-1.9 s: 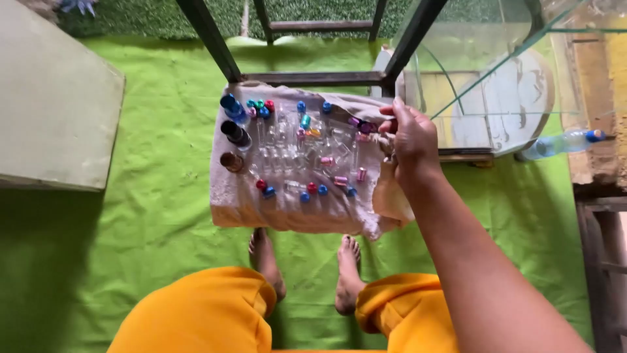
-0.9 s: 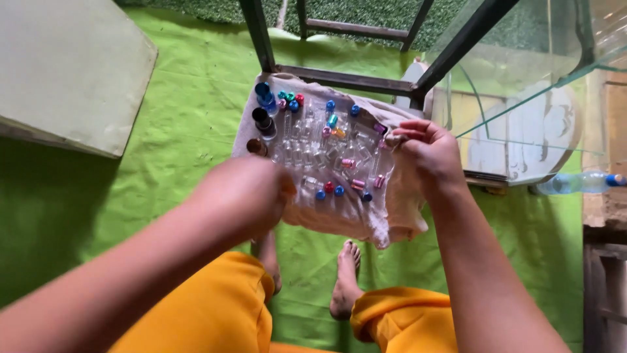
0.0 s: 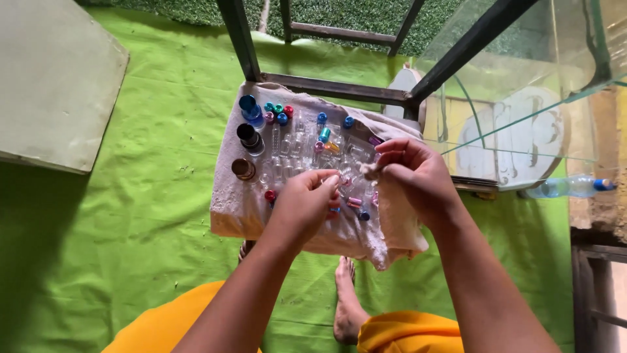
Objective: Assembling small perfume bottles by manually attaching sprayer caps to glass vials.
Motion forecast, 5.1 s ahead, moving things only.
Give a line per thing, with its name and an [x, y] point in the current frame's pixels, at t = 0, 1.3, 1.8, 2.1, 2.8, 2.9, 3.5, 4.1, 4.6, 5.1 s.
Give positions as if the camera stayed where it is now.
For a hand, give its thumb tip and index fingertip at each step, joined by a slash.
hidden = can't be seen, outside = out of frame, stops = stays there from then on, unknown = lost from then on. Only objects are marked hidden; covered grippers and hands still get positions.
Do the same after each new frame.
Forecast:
small clear glass vial: [333, 183] [358, 176] [363, 183] [367, 176] [376, 186] [378, 179] [346, 179] [340, 174] [332, 172] hidden
left hand: [336, 176]/[337, 175] [361, 188]/[370, 165] [363, 173]/[361, 194] [369, 187]/[365, 174] [369, 188]/[372, 178] [360, 182]/[362, 174] [347, 188]/[342, 178] [343, 186]/[339, 172] [356, 172]/[349, 157] [353, 170]/[347, 192]
right hand: [384, 173]/[375, 148] [374, 168]/[361, 184] [373, 163]/[371, 178] [380, 166]/[382, 198] [379, 179]/[393, 203] [382, 174]/[400, 200] [377, 177]/[369, 164] [370, 191]/[361, 180] [360, 192]/[360, 178] [351, 190]/[349, 179]

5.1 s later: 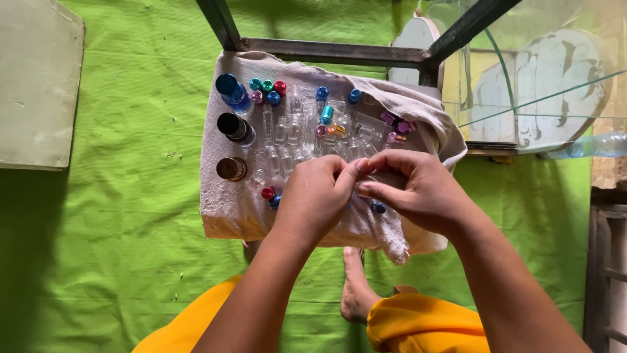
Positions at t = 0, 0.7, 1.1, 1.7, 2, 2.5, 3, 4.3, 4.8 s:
small clear glass vial: hidden hidden hidden [345, 172] [344, 173] [342, 173] [348, 172] [348, 169] [346, 159]
left hand: [361, 160]/[355, 186] [362, 163]/[365, 174] [352, 154]/[354, 190] [336, 166]/[341, 149] [335, 167]/[342, 150] [338, 168]/[348, 149] [338, 171]/[347, 152] [348, 131]/[351, 190] [347, 168]/[354, 149]
right hand: [360, 184]/[357, 171] [369, 162]/[371, 187] [358, 174]/[352, 167] [364, 172]/[363, 168] [363, 172]/[360, 166] [371, 178]/[355, 171] [363, 184]/[359, 173] [364, 175]/[366, 161] [363, 170]/[367, 156]

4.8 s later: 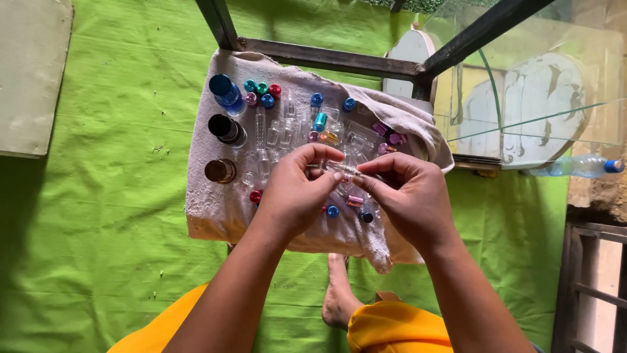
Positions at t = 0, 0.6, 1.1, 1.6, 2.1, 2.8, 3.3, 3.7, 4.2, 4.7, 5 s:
pale pink cloth: [315, 157] [316, 157] [313, 157] [318, 158] [322, 163] [319, 161] [324, 166] [328, 166] [328, 165] stops
small clear glass vial: [336, 170] [340, 181] [341, 172] [323, 161] [340, 181] hidden hidden hidden hidden [322, 180] [321, 180]
left hand: [337, 179]/[345, 160] [337, 150]/[335, 211] [349, 179]/[343, 166] [322, 138]/[327, 152] [336, 167]/[336, 159] [334, 170]/[337, 183] [339, 201]/[346, 182] [342, 196]/[339, 170] [344, 199]/[340, 179] [343, 175]/[346, 165] [351, 179]/[344, 170]
right hand: [353, 182]/[357, 169] [352, 185]/[357, 176] [362, 175]/[365, 170] [389, 191]/[382, 180] [375, 222]/[376, 213] [366, 196]/[370, 183] [384, 178]/[387, 158] [384, 181]/[381, 169] [359, 186]/[358, 171] [358, 180]/[357, 170] [354, 182]/[360, 173]

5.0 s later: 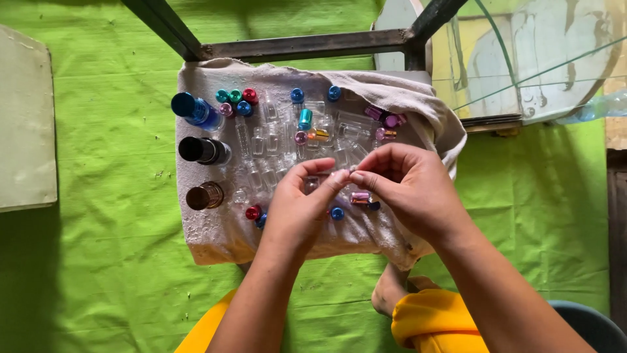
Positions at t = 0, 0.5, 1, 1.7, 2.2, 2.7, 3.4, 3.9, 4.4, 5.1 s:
pale pink cloth: [313, 162] [313, 161] [317, 174] [320, 189] [355, 209] [342, 203] [332, 193] [326, 190] [318, 186] [314, 186]
pink metallic cap: [339, 176] [340, 179] [347, 182] hidden hidden hidden [389, 162] [391, 166] [382, 177] [386, 163]
left hand: [344, 175]/[336, 166] [337, 168]/[333, 176] [349, 165]/[344, 183] [384, 164]/[373, 182] [439, 144]/[420, 137] [421, 140]/[387, 160] [385, 162]/[378, 153] [389, 159]/[380, 155] [391, 141]/[378, 175] [375, 127]/[387, 150]
right hand: [348, 177]/[353, 166] [353, 186]/[358, 150] [356, 190]/[370, 159] [367, 188]/[377, 161] [420, 142]/[423, 129] [410, 170]/[397, 166] [407, 171]/[397, 169] [398, 173]/[401, 158] [388, 177]/[390, 168] [387, 173]/[395, 154]

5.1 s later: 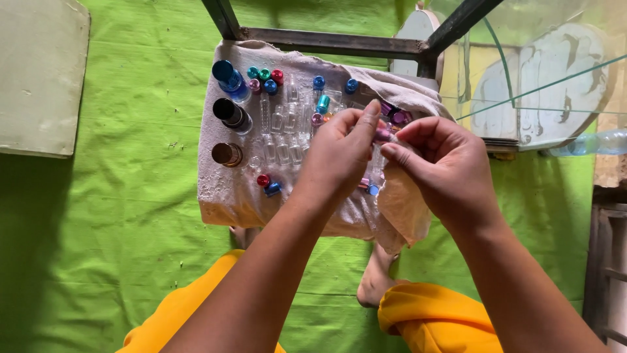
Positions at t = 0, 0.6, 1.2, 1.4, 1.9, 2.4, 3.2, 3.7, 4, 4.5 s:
pale pink cloth: [319, 142] [307, 140] [307, 139] [308, 139] [305, 140] [308, 141] [310, 141] stops
pink metallic cap: [383, 135] [372, 141] [382, 131] [386, 132] [387, 126] [382, 126] [372, 140] [391, 139] [391, 139] [416, 134]
left hand: [377, 102]/[385, 127] [374, 109]/[372, 164] [378, 105]/[381, 124] [388, 120]/[392, 139] [385, 113]/[390, 125] [375, 106]/[379, 135] [393, 149]/[383, 149] [406, 151]/[402, 139] [397, 131]/[394, 130] [413, 136]/[422, 138]
right hand: [383, 146]/[392, 133] [375, 153]/[380, 142] [384, 140]/[392, 130] [397, 133]/[405, 128] [391, 130]/[400, 129] [385, 139]/[393, 131] [400, 150]/[389, 135] [414, 130]/[404, 134] [403, 135]/[403, 132] [432, 119]/[430, 112]

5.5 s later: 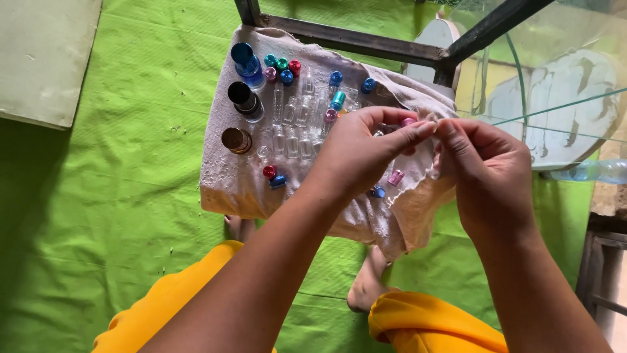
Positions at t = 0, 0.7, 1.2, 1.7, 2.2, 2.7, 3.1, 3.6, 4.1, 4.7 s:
small clear glass vial: [381, 130] [382, 136] [386, 141] [389, 146] [393, 151] [374, 144] [383, 146] [394, 149] [389, 136] [395, 145]
pink metallic cap: [409, 124] [412, 132] [410, 140] [408, 146] [406, 152] [389, 145] [398, 142] [407, 152] [417, 154] [421, 151]
left hand: [430, 130]/[421, 125] [437, 147]/[428, 137] [442, 147]/[432, 157] [406, 156]/[407, 142] [395, 157]/[418, 106] [399, 158]/[397, 142] [404, 128]/[407, 152] [398, 145]/[397, 150] [381, 144]/[391, 127] [408, 158]/[402, 138]
right hand: [443, 126]/[432, 130] [431, 139]/[425, 130] [431, 140]/[424, 128] [419, 153]/[400, 138] [420, 150]/[403, 143] [405, 166]/[394, 159] [427, 162]/[397, 130] [397, 167]/[398, 145] [409, 170]/[409, 152] [413, 165]/[415, 145]

